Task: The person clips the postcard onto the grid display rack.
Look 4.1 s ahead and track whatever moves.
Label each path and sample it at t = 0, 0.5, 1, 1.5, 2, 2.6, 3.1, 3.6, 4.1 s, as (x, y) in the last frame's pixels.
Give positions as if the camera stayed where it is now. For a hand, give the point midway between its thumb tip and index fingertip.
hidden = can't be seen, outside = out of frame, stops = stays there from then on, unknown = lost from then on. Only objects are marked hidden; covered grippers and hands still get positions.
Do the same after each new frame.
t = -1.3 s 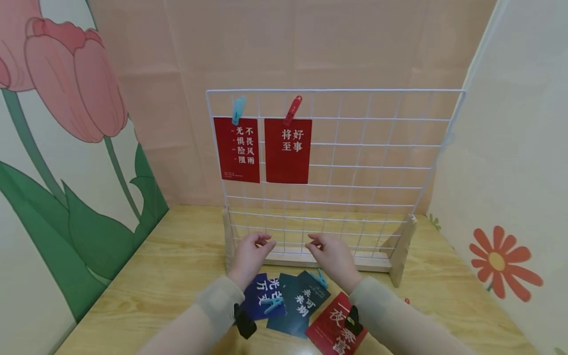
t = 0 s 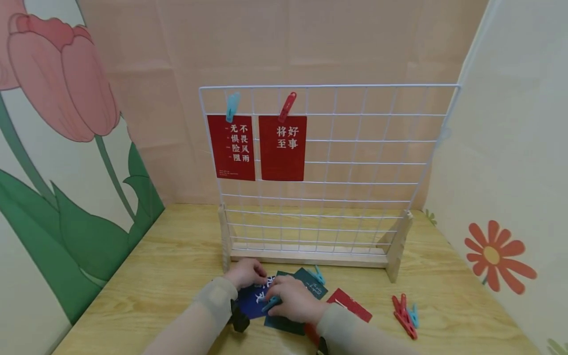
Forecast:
blue portrait postcard (光芒万丈): (254, 300) (255, 300) (255, 301) (256, 303) (256, 304) (265, 300) (270, 297) (277, 288) (283, 278)
light blue clothespin: (271, 304) (274, 311) (280, 304) (285, 298) (290, 291) (302, 290) (304, 284) (312, 274) (322, 262)
left hand: (276, 280) (276, 281) (282, 282) (278, 280) (277, 274) (276, 267) (275, 264) (275, 260) (277, 250)
right hand: (276, 309) (282, 314) (286, 314) (286, 305) (293, 293) (310, 282) (317, 276) (326, 266) (337, 253)

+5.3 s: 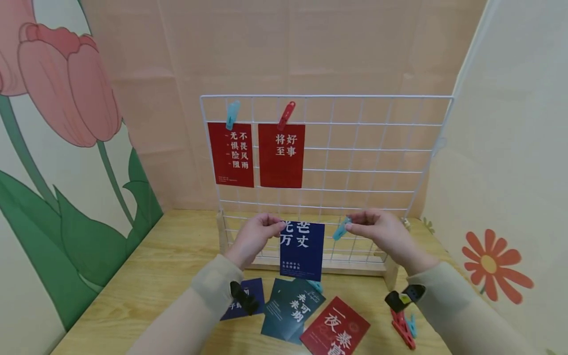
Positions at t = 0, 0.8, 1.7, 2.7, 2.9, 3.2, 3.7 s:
blue portrait postcard (光芒万丈): (302, 250) (320, 210) (326, 170) (328, 159) (329, 159) (329, 159) hidden
light blue clothespin: (342, 229) (359, 177) (358, 133) (347, 113) (346, 114) (344, 114) hidden
left hand: (294, 224) (310, 183) (320, 143) (322, 129) stops
right hand: (357, 223) (375, 170) (376, 126) (366, 104) stops

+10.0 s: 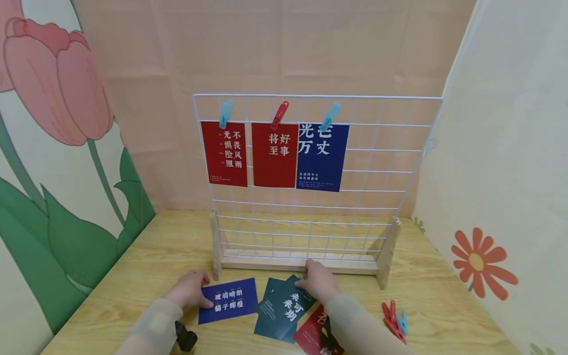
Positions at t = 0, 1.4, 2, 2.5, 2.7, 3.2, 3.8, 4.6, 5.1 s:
blue landscape postcard (玻璃晴朗): (228, 300) (227, 300) (226, 291) (226, 287) (228, 286) (236, 283) (246, 272) (288, 264) (315, 255)
light blue clothespin: hidden hidden (309, 285) (312, 282) (314, 279) (322, 275) (340, 261) (362, 240) (376, 225)
left hand: (222, 295) (216, 288) (215, 281) (216, 279) (218, 278) (225, 274) (242, 262) (271, 244) (289, 234)
right hand: (310, 279) (311, 276) (316, 271) (324, 269) (328, 269) (337, 267) (357, 253) (379, 233) (394, 220)

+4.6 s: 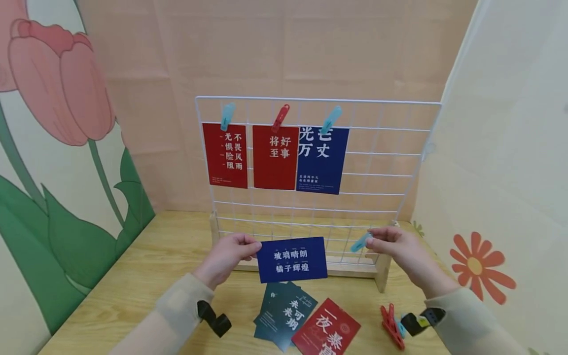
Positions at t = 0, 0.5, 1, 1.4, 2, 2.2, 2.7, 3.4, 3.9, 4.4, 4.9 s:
blue landscape postcard (玻璃晴朗): (292, 259) (310, 252) (325, 241) (338, 228) (350, 204) (355, 197) (365, 186) (382, 164) (380, 158) (381, 155) (384, 155)
light blue clothespin: (361, 242) (374, 227) (386, 211) (396, 196) (405, 177) (410, 170) (424, 151) (423, 130) (408, 121) (395, 117) (391, 120)
left hand: (270, 245) (288, 236) (304, 224) (315, 212) (328, 188) (334, 181) (345, 169) (363, 147) (366, 138) (366, 136) (370, 136)
right hand: (378, 235) (393, 222) (405, 207) (415, 193) (425, 172) (428, 166) (445, 148) (446, 125) (428, 116) (415, 108) (410, 109)

